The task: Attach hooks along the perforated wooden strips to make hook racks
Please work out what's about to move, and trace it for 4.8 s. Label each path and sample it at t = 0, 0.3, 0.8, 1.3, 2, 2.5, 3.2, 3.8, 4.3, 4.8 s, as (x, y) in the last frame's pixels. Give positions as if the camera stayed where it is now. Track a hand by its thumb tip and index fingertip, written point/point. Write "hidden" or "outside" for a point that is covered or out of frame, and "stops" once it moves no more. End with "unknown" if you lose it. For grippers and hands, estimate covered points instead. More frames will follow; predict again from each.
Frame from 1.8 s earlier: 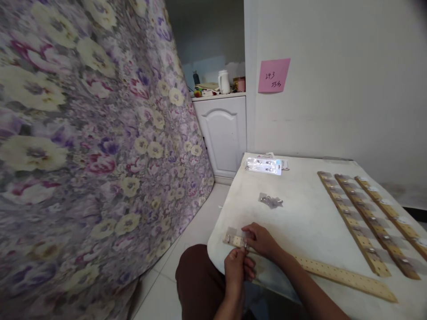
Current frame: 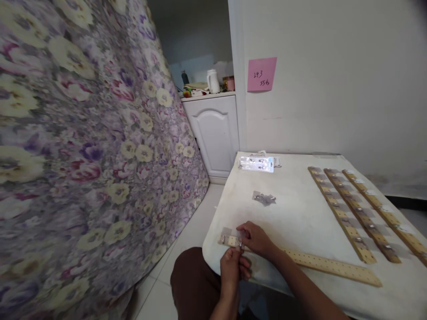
clear adhesive hook: (272, 199) (272, 199) (272, 199) (272, 199) (271, 200) (273, 199) (270, 243) (268, 256) (264, 259) (271, 260)
left hand: (239, 245)/(241, 253) (239, 244)/(242, 253) (240, 243)/(242, 254) (239, 244)/(242, 253) (236, 248)/(242, 256) (237, 246)/(241, 256) (261, 258)/(267, 259) (263, 258)/(262, 266) (263, 259)/(263, 266) (270, 261)/(270, 268)
right hand: (243, 240)/(238, 231) (243, 240)/(238, 231) (243, 240)/(238, 231) (242, 239)/(238, 230) (274, 205)/(271, 201) (279, 202)/(277, 200) (277, 249)/(270, 241) (279, 256)/(269, 246) (274, 258)/(266, 257) (276, 252)/(273, 248)

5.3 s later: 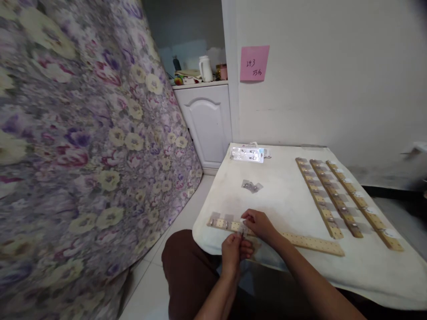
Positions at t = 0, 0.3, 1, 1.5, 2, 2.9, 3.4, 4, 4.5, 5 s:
clear adhesive hook: hidden hidden hidden hidden hidden (259, 185) (259, 185) (259, 185) (257, 188) (261, 194)
right hand: (248, 222)/(243, 220) (246, 221)/(241, 219) (246, 220)/(241, 217) (246, 220)/(242, 218) (245, 225)/(242, 218) (244, 225)/(242, 218) (245, 223)/(243, 218) (247, 219)/(243, 217) (257, 194)/(256, 186) (263, 197)/(262, 200)

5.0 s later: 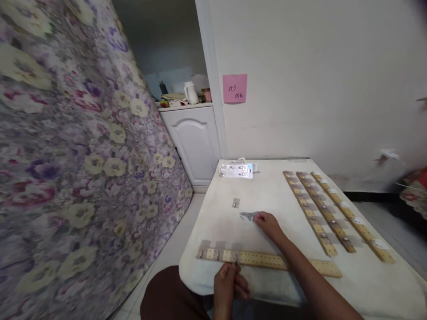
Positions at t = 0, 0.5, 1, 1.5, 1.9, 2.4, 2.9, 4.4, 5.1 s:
clear adhesive hook: (254, 216) (269, 218) (271, 242) (262, 279) (260, 272) (256, 260) stops
clear adhesive hook: (245, 216) (261, 225) stops
clear adhesive hook: (248, 216) (265, 224) stops
left hand: (236, 259)/(238, 271) (238, 265)/(239, 274) (261, 273)/(260, 269) (262, 275)/(264, 283) (257, 271)/(259, 277) (255, 266)/(253, 273) stops
right hand: (256, 219)/(256, 222) (272, 217)/(272, 220) (274, 242)/(273, 246) (266, 282)/(267, 286) (267, 261)/(264, 258) (259, 249)/(256, 250) (258, 248)/(256, 249) (257, 256)/(255, 246) (257, 256)/(255, 247)

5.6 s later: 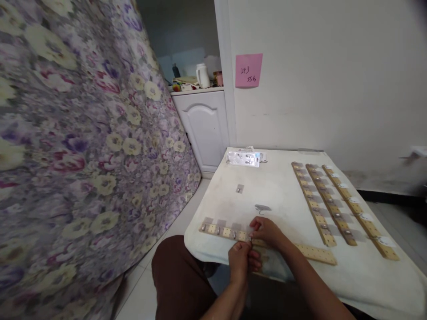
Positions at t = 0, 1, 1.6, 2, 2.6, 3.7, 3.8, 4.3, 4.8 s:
clear adhesive hook: (261, 208) (261, 208) (266, 208) (273, 209) (278, 216) (279, 223) (280, 226) (292, 233) (294, 243)
clear adhesive hook: (265, 207) (265, 208) (270, 209) (276, 211) (280, 217) (281, 208) stops
left hand: (251, 242)/(250, 248) (248, 242)/(252, 250) (249, 242)/(251, 249) (262, 258)/(265, 269) (273, 239)/(268, 228) (274, 224)/(272, 228) (275, 225)/(272, 229) (289, 238)/(287, 243) (295, 249)/(294, 253)
right hand: (253, 237)/(252, 228) (273, 213)/(270, 210) (276, 208)/(271, 207) (285, 211)/(282, 214) (288, 218)/(284, 213) (292, 215)/(287, 213) (294, 221)/(288, 220) (290, 232)/(288, 224) (294, 234)/(292, 237)

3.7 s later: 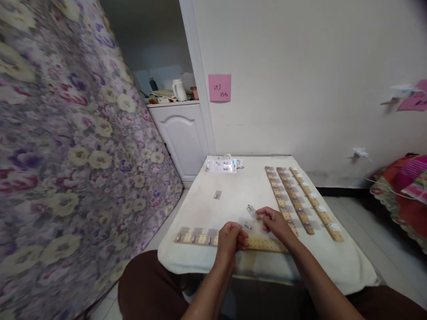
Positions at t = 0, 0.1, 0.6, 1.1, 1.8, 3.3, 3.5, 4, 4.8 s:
clear adhesive hook: (246, 225) (247, 227) (256, 232) (258, 241) (249, 249) (243, 243) stops
left hand: (242, 227)/(241, 231) (243, 227)/(241, 231) (254, 237)/(254, 243) (260, 247)/(260, 252) (251, 257)/(248, 261) (242, 247)/(244, 255) stops
right hand: (260, 217)/(257, 215) (260, 221)/(256, 221) (255, 231)/(256, 225) (259, 233)/(259, 237) (250, 242)/(251, 244) (242, 234)/(240, 234) (242, 234)/(240, 234) (243, 236)/(240, 233) (246, 240)/(240, 232)

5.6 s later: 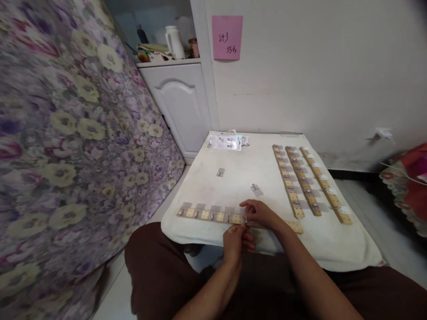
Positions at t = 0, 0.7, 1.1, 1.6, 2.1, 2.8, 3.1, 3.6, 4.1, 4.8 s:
clear adhesive hook: (257, 190) (257, 190) (256, 189) (253, 188) (259, 195) (270, 230) (270, 231) (264, 225) (262, 220) (262, 220)
left hand: (245, 223)/(247, 229) (244, 223)/(246, 229) (244, 222)/(246, 229) (244, 224)/(245, 231) (245, 224)/(245, 231) (265, 232)/(263, 238) (269, 238)/(264, 241) (266, 232)/(263, 235) (261, 225)/(260, 231) (262, 225)/(261, 230)
right hand: (247, 218)/(241, 207) (246, 216)/(240, 209) (262, 197)/(260, 196) (259, 194)/(260, 190) (268, 198)/(266, 193) (277, 223)/(271, 220) (273, 223)/(266, 220) (266, 217)/(261, 214) (263, 212)/(257, 210) (263, 212)/(257, 210)

